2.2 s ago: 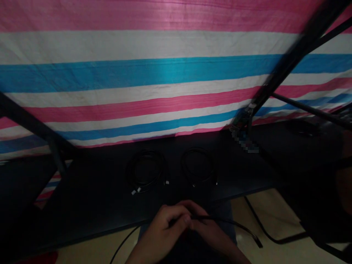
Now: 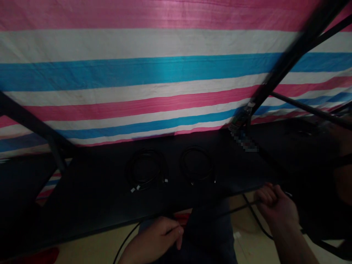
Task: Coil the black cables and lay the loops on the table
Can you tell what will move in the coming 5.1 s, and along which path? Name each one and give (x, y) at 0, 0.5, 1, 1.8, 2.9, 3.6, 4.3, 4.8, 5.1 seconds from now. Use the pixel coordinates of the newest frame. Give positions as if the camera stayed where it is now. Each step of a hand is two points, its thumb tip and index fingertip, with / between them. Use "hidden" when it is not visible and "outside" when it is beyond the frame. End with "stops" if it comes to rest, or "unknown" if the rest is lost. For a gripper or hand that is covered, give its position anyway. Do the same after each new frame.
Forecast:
black cable: (190, 224) (205, 236) (201, 241) (177, 243) (166, 253) (180, 211) (177, 221) (183, 239) (175, 242)
left hand: (182, 227)/(180, 250) (191, 244)/(194, 250) (195, 248)/(200, 258) (174, 250)/(179, 262) (156, 263)/outside (157, 215)/(147, 238) (171, 223)/(169, 246) (159, 249)/(169, 262) (168, 253)/outside

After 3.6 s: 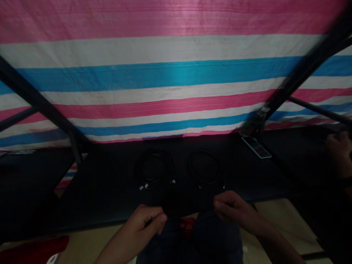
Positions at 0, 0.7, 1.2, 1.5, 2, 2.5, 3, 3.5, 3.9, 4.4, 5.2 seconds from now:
black cable: (190, 213) (186, 223) (191, 242) (182, 244) (180, 243) (180, 242) (181, 243) (175, 242) (176, 231) (178, 236) (181, 237)
left hand: (167, 214)/(157, 235) (181, 224)/(178, 246) (167, 248)/(177, 263) (176, 254)/outside (165, 253)/outside (174, 250)/(174, 263) (148, 263)/outside (155, 251)/(161, 261) (157, 234)/(156, 253) (160, 245)/(164, 259) (132, 255)/outside
right hand: (213, 203)/(224, 220) (191, 226)/(196, 241) (210, 237)/(215, 248) (187, 248)/(194, 255) (192, 244)/(201, 255) unknown

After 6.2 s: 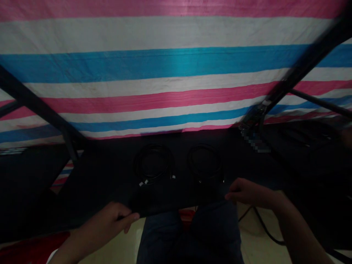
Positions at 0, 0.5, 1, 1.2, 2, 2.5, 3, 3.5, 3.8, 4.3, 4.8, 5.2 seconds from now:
black cable: (193, 205) (193, 194) (190, 181) (184, 146) (136, 236) (174, 216) (171, 197) (178, 185) (165, 189) (178, 181) (179, 187) (177, 181)
right hand: (221, 198)/(234, 205) (226, 192)/(244, 202) (241, 188)/(254, 196) (232, 172)/(238, 183) (191, 185)/(181, 197) (191, 172)/(188, 173) (183, 187)/(184, 199) (188, 193)/(197, 199) (201, 203)/(201, 205) (204, 168)/(195, 169) (191, 182)/(185, 184) (196, 187)/(195, 178)

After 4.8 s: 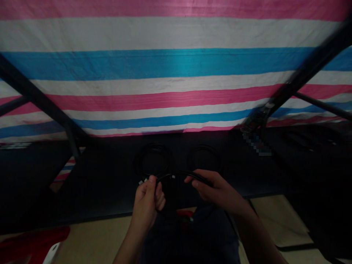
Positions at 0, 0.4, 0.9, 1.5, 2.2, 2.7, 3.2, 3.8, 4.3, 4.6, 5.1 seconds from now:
black cable: (179, 187) (177, 180) (168, 177) (165, 167) (183, 187) (188, 197) (188, 210) (190, 206) (190, 197) (183, 187) (186, 188)
left hand: (155, 174)/(155, 196) (146, 163)/(148, 186) (125, 179)/(139, 206) (125, 179)/(140, 200) (177, 180)/(177, 170) (180, 173)/(176, 184) (188, 190)/(187, 204) (198, 188)/(196, 179) (188, 180)/(183, 177) (172, 172)/(169, 167) (176, 175)/(173, 173)
right hand: (191, 182)/(185, 184) (196, 187)/(196, 178) (190, 183)/(189, 176) (182, 172)/(188, 169) (188, 179)/(186, 171) (192, 190)/(190, 175) (183, 190)/(179, 179) (193, 159)/(181, 162) (190, 163)/(178, 168) (197, 183)/(189, 184) (198, 182)/(192, 186)

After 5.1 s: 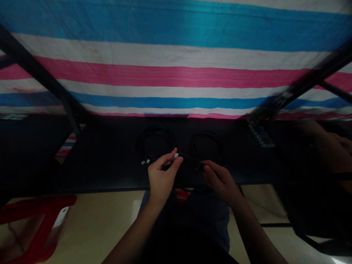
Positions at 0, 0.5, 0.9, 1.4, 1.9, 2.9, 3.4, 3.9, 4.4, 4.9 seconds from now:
black cable: (190, 170) (190, 166) (187, 167) (189, 178) (180, 147) (209, 143) (205, 149) (208, 149) stops
left hand: (181, 157)/(178, 155) (177, 154)/(180, 148) (172, 152)/(174, 148) (194, 172)/(195, 180) (166, 143)/(159, 153) (204, 151)/(197, 143) (197, 149)/(192, 140) (201, 149)/(200, 144) (137, 141)/(134, 141) (141, 137)/(137, 137)
right hand: (203, 166)/(195, 169) (205, 159)/(202, 169) (199, 161)/(196, 171) (188, 167)/(198, 177) (199, 165)/(196, 168) (223, 147)/(225, 141) (217, 148)/(222, 142) (226, 147)/(225, 143) (227, 153)/(225, 151) (227, 154)/(225, 151)

